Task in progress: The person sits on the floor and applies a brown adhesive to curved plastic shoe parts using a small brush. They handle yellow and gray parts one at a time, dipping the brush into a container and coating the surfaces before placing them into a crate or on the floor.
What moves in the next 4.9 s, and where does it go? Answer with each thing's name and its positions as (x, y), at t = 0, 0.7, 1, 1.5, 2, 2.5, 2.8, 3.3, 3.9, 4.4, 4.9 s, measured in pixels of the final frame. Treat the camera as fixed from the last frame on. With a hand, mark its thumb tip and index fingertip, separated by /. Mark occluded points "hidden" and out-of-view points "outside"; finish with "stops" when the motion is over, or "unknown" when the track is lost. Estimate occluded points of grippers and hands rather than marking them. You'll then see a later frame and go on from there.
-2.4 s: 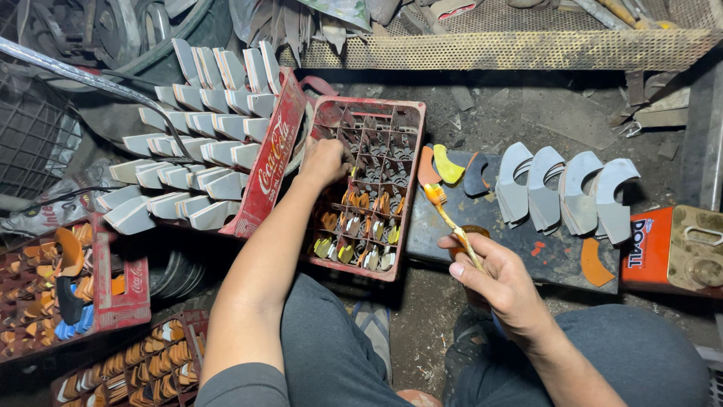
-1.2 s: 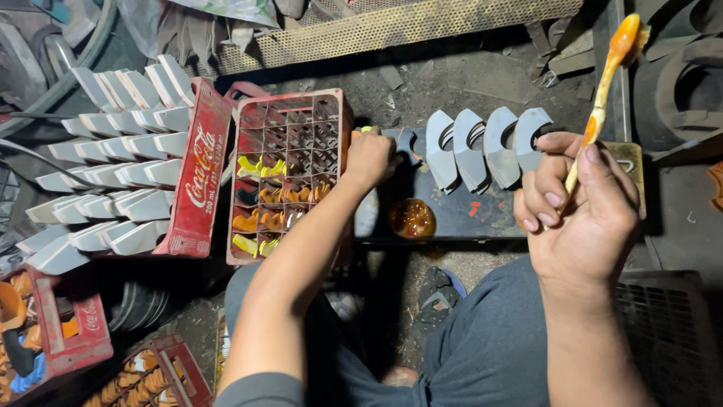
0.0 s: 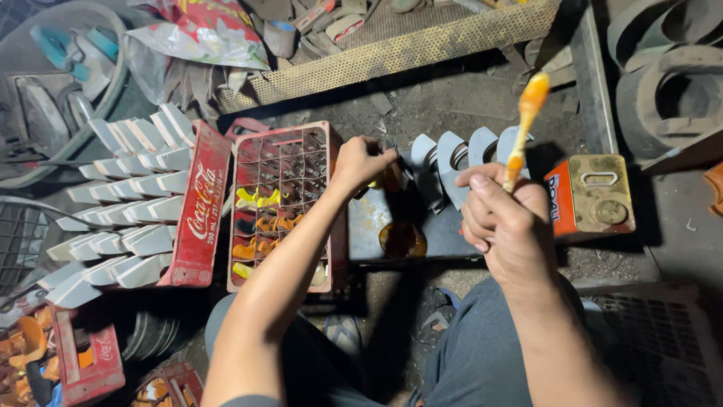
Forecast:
yellow glue-coated toothbrush: (520, 141) (392, 204) (388, 199) (390, 212) (382, 210) outside (713, 311) (677, 319) (463, 212) (412, 194) (400, 209)
dark gray curved shoe part: (390, 172) (337, 247) (334, 248) (343, 238) (355, 255) (362, 265) (377, 262) (381, 260) (394, 223) (358, 257) (366, 259)
dark gray curved shoe part: hidden (363, 239) (370, 230) (367, 253) (368, 264) (642, 229) (637, 272) (610, 294) (416, 209) hidden hidden
left hand: (395, 152)/(381, 156) (342, 236)/(346, 228) (330, 233)/(342, 217) (342, 232)/(368, 209) (327, 235)/(365, 207) (315, 225)/(366, 203) (323, 215)/(368, 202) (341, 216)/(370, 208) (427, 242)/(432, 244) (367, 277)/(351, 248) (373, 275)/(358, 252)
right hand: (478, 179)/(462, 187) (380, 243)/(383, 240) (384, 231)/(380, 233) (371, 249)/(377, 250) (368, 254)/(376, 238) (700, 279)/(705, 268) (653, 297)/(653, 302) (611, 307)/(610, 327) (444, 244)/(450, 264) (397, 231)/(391, 222) (392, 244)/(390, 226)

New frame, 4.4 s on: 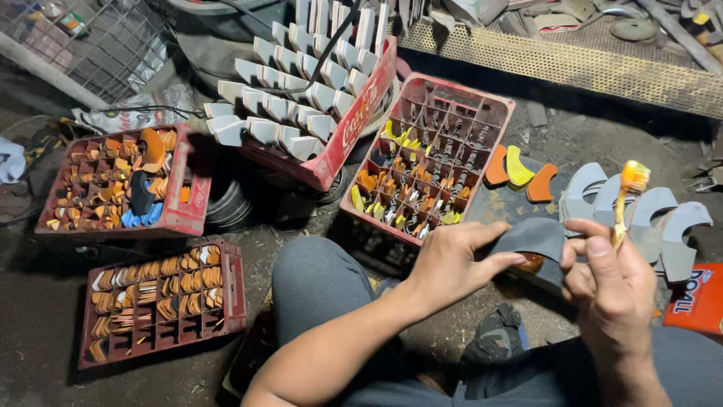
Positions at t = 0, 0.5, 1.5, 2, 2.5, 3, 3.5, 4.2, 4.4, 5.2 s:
yellow glue-coated toothbrush: (622, 211) (577, 219) (632, 207) (544, 258) (528, 255) (522, 255) (539, 262) (598, 249) (567, 254) (576, 245)
dark gray curved shoe part: (533, 241) (533, 247) (523, 236) (472, 220) (499, 218) (489, 207) (496, 210) (497, 194) (502, 158) (456, 211)
left hand: (517, 263)/(508, 229) (528, 265)/(516, 236) (500, 271)/(511, 267) (454, 235)/(467, 245) (498, 239)/(491, 227) (498, 223)/(488, 214) (504, 227)/(493, 215) (505, 212)/(494, 200) (509, 184)/(500, 171) (446, 240)/(448, 223)
right hand: (583, 237)/(564, 227) (548, 247)/(550, 230) (633, 247)/(635, 221) (564, 267)/(564, 261) (539, 271)/(542, 264) (538, 276)/(532, 269) (557, 288)/(549, 282) (617, 282)/(616, 266) (576, 278)/(572, 267) (588, 276)/(590, 262)

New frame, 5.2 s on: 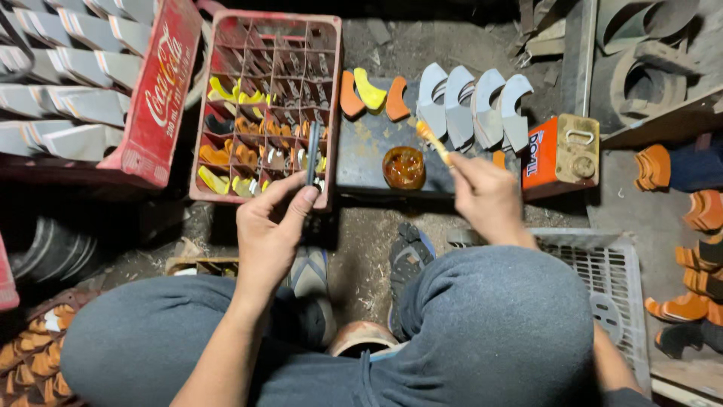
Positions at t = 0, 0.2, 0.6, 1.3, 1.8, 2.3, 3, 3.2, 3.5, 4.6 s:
yellow glue-coated toothbrush: (439, 148) (460, 125) (438, 144) (406, 174) (398, 167) (406, 158) (390, 180) (411, 152) (411, 152) (393, 164)
dark gray curved shoe part: (312, 155) (321, 154) (356, 171) (369, 147) (365, 147) (360, 148) (360, 148) (360, 155) (362, 156) (357, 164)
left hand: (313, 190)/(311, 171) (318, 190)/(310, 165) (326, 202)/(334, 167) (335, 178)/(348, 144) (338, 176)/(342, 144) (338, 178)/(338, 146) (328, 187)/(335, 149) (325, 189)/(336, 142) (324, 182)/(324, 108) (342, 185)/(321, 109)
right hand: (458, 173)/(455, 159) (476, 161)/(475, 143) (459, 167)/(450, 155) (439, 204)/(431, 177) (430, 195)/(423, 172) (433, 189)/(428, 165) (436, 209)/(416, 179) (438, 186)/(430, 163) (437, 184)/(432, 160) (423, 190)/(418, 166)

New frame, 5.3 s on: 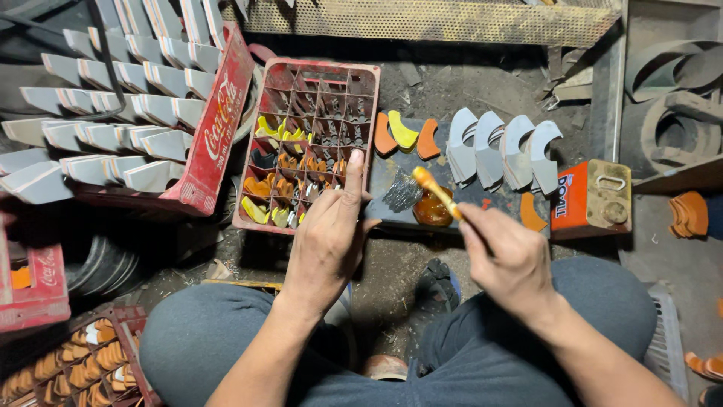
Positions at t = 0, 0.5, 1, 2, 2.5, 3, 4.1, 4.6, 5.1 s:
yellow glue-coated toothbrush: (442, 198) (437, 203) (425, 213) (426, 219) (437, 226) (459, 220) (421, 204) (436, 187) (418, 204)
dark gray curved shoe part: (392, 199) (389, 196) (393, 197) (391, 198) (397, 208) (402, 225) (400, 187) stops
left hand: (370, 220)/(354, 153) (366, 219)/(345, 149) (368, 221)/(350, 151) (366, 222)/(348, 151) (361, 231)/(348, 154) (375, 245)/(379, 175) (376, 211)/(394, 220) (382, 212)/(400, 217) (385, 213)/(402, 217)
right hand: (467, 226)/(466, 207) (462, 234)/(458, 211) (455, 238)/(449, 216) (459, 243)/(452, 220) (468, 244)/(467, 229) (502, 225)/(498, 218) (447, 228)/(450, 216) (458, 214)/(459, 205) (445, 225)/(447, 214)

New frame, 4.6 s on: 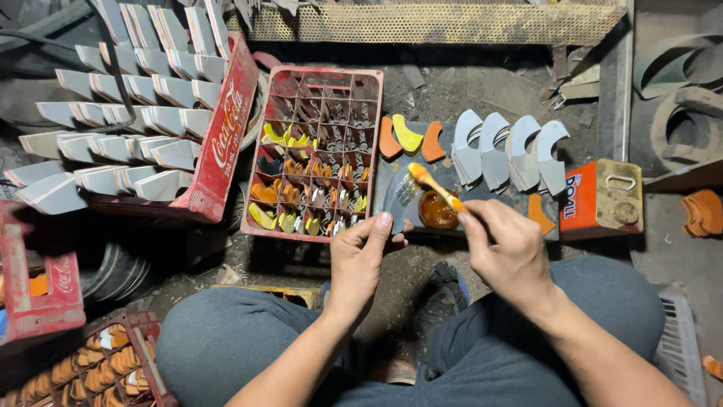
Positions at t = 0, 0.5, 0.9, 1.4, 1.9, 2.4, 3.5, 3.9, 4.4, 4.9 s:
yellow glue-coated toothbrush: (441, 191) (423, 208) (431, 195) (424, 201) (446, 181) (419, 200) (429, 191) (417, 204) (421, 200) (463, 167)
left hand: (387, 216)/(405, 221) (390, 218)/(407, 221) (390, 219)/(405, 221) (380, 213)/(395, 214) (376, 214)/(392, 210) (382, 218)/(398, 221) stops
right hand: (463, 218)/(464, 208) (450, 229)/(452, 218) (454, 220)/(456, 211) (450, 224)/(451, 215) (464, 210)/(466, 203) (446, 222)/(447, 211) (448, 218)/(450, 209) (443, 225)/(446, 216) (447, 221)/(449, 215) (488, 189)/(494, 191)

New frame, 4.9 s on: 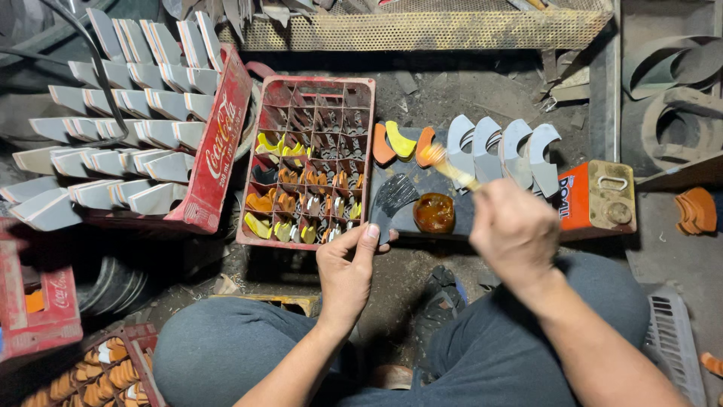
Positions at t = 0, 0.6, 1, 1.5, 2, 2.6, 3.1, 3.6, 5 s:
yellow glue-coated toothbrush: (456, 173) (433, 196) (443, 187) (432, 222) (433, 178) (408, 205) (410, 197) (407, 203) (460, 161)
dark gray curved shoe part: (391, 200) (381, 186) (395, 209) (403, 256) (377, 201) (374, 196) (364, 204) (366, 207) (375, 198)
left hand: (375, 228)/(389, 229) (378, 221)/(394, 225) (368, 222)/(334, 165) (376, 278)/(405, 229) (371, 233)/(360, 197) (368, 223)/(359, 186) (362, 227)/(350, 191) (363, 229)/(355, 193) (364, 221)/(379, 215)
right hand: (481, 195)/(487, 196) (404, 223)/(401, 224) (424, 225)/(426, 233) (436, 262)/(438, 264) (445, 204)/(440, 194) (428, 224)/(425, 217) (429, 220)/(429, 213) (428, 221)/(427, 211) (468, 189)/(467, 183)

